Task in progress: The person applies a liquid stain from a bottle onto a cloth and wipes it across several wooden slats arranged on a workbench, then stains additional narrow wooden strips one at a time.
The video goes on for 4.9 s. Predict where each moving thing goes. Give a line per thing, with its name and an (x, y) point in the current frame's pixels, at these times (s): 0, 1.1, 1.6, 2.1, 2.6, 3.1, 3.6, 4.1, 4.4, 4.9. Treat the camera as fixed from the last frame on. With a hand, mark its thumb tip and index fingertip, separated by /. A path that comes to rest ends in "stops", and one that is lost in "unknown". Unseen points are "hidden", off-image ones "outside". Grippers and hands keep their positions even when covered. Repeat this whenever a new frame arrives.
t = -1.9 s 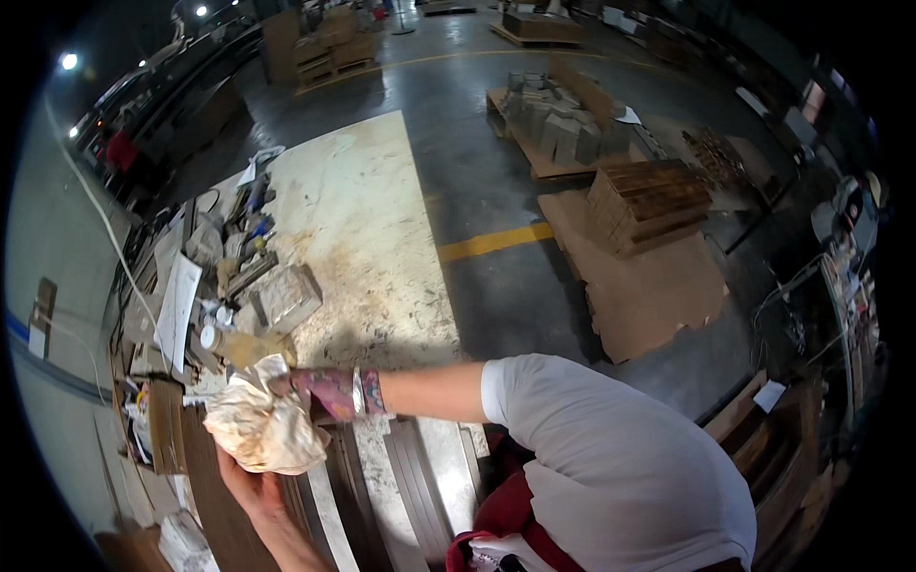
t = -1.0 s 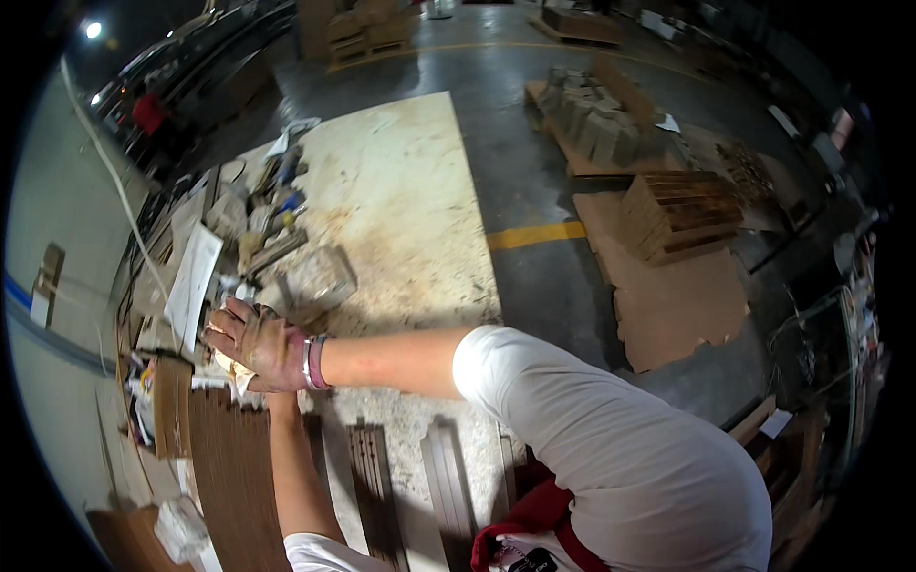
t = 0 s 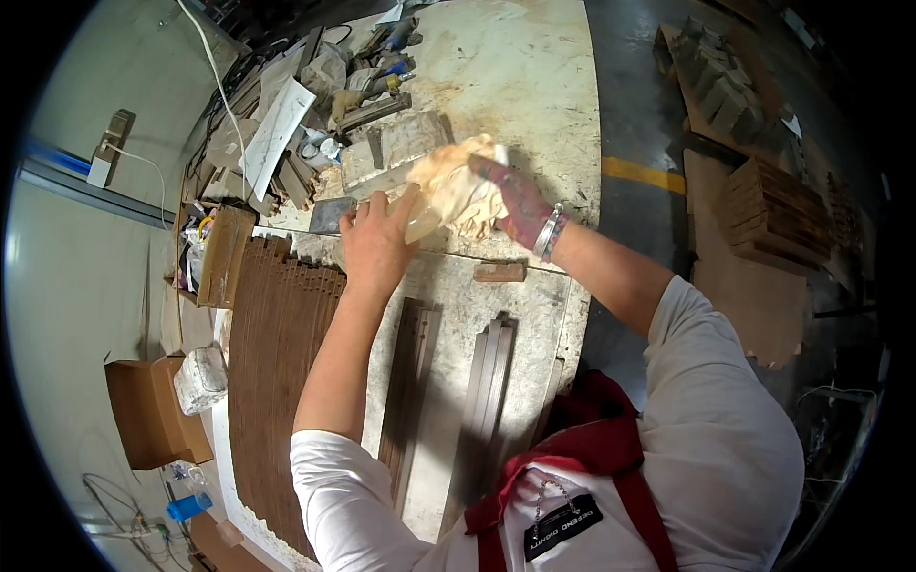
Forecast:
stained cream cloth: (461, 186) (476, 198) (470, 190) (410, 220) (334, 327) (338, 351) (338, 321) (344, 315) (337, 317) (348, 284)
plastic bottle of yellowish stain: (408, 214) (376, 216) (364, 189) stops
left hand: (409, 241)/(413, 187) (377, 221)/(399, 180) (389, 191)/(341, 175) (304, 446)/(274, 430) (352, 481)/(318, 466) stops
right hand: (475, 158)/(455, 160) (489, 166)/(473, 168) (493, 204)/(477, 174) (398, 202)/(411, 162) (360, 338)/(354, 337) (363, 366)/(357, 368) (364, 335)/(343, 331) (357, 324)/(352, 318) (347, 319)/(338, 318) (343, 276)/(335, 262)

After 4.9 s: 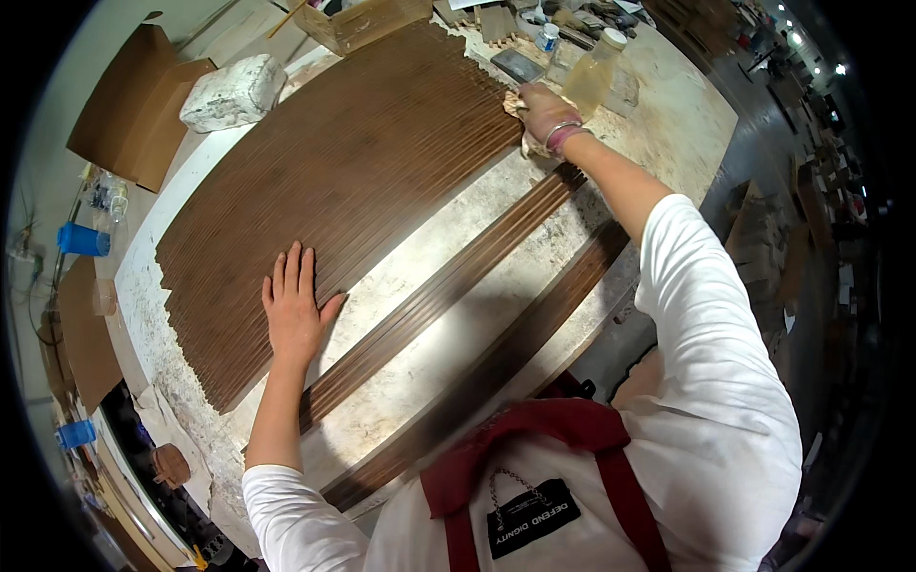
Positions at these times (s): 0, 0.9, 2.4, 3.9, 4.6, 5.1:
stained cream cloth: (518, 112) (499, 103) (287, 285) (407, 147) stops
single narrow wooden strip: (437, 303) (437, 303) (437, 303) (437, 303) (393, 277) (364, 273)
bunch of narrow wooden strips: (429, 293) (429, 293) (429, 293) (429, 293) (387, 264) (366, 259)
right hand: (521, 103)/(518, 90) (504, 100)/(500, 96) (302, 318)/(294, 321) (443, 145)/(433, 86) (634, 183)/(632, 170) (622, 196)/(622, 197)

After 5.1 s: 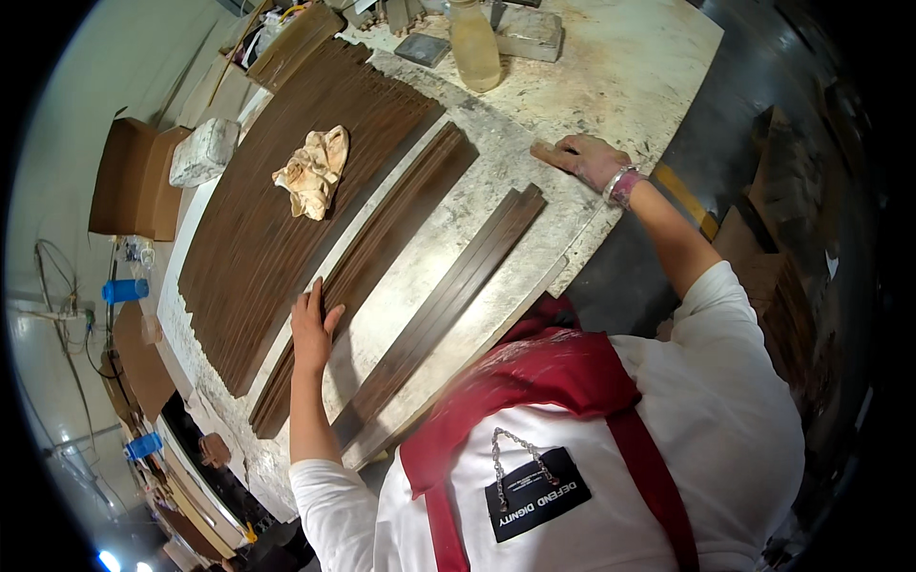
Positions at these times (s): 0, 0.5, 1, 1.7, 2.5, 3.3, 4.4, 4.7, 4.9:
small brown sanding block: (551, 154) (544, 131) (507, 120) (515, 151) (494, 136) (492, 131) (262, 422) (232, 404) (240, 403)
single narrow wooden strip: (365, 265) (363, 274) (370, 265) (383, 272) (385, 267) (372, 280) (378, 291) (367, 284) (380, 287)
left hand: (340, 307)/(317, 280) (344, 293)/(320, 276) (365, 301)/(346, 271) (384, 292)/(365, 264) (385, 291)/(366, 262) (375, 305)/(348, 276) (324, 347)/(317, 333) (322, 352)/(321, 345) (329, 356)/(321, 346)
right hand: (541, 157)/(561, 153) (536, 133)/(551, 125) (506, 123)/(504, 118) (499, 148)/(514, 133) (487, 137)/(496, 126) (489, 136)/(482, 121) (262, 424)/(259, 421) (230, 420)/(227, 397) (241, 411)/(232, 398)

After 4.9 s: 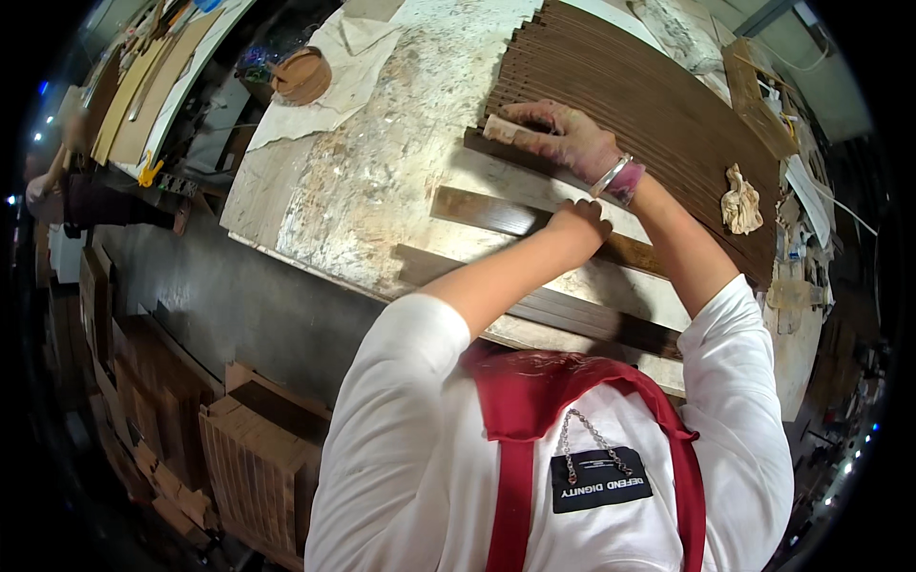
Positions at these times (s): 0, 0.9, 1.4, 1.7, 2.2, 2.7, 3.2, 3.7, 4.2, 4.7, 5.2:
stained cream cloth: (740, 202) (740, 202) (732, 224) (538, 210) (394, 134) (394, 134) (394, 134) (402, 129) (432, 149) (455, 160) (455, 160)
small brown sanding block: (505, 130) (756, 318) (744, 323) (687, 265) (694, 268) (651, 212) (434, 190) (602, 158) (633, 227) (755, 336) (746, 336)
single narrow wooden strip: (594, 240) (587, 247) (587, 247) (591, 251) (597, 250) (594, 226) (532, 224) (601, 232) (621, 241) (663, 261) (662, 268)
left hand: (592, 243)/(595, 228) (736, 205)/(743, 182) (720, 231)/(731, 226) (527, 228)/(539, 212) (514, 203)/(517, 161) (594, 234)/(590, 213) (609, 234)/(613, 218) (421, 149)/(411, 124) (410, 160)/(411, 138) (634, 272)/(652, 244) (629, 273)/(648, 245)
right hand: (517, 142)/(509, 115) (766, 330)/(761, 314) (749, 334)/(743, 316) (692, 272)/(686, 258) (705, 271)/(694, 255) (674, 226)/(649, 203) (447, 189)/(438, 179) (613, 170)/(605, 154) (644, 236)/(631, 219) (763, 328)/(756, 328) (751, 331)/(748, 332)

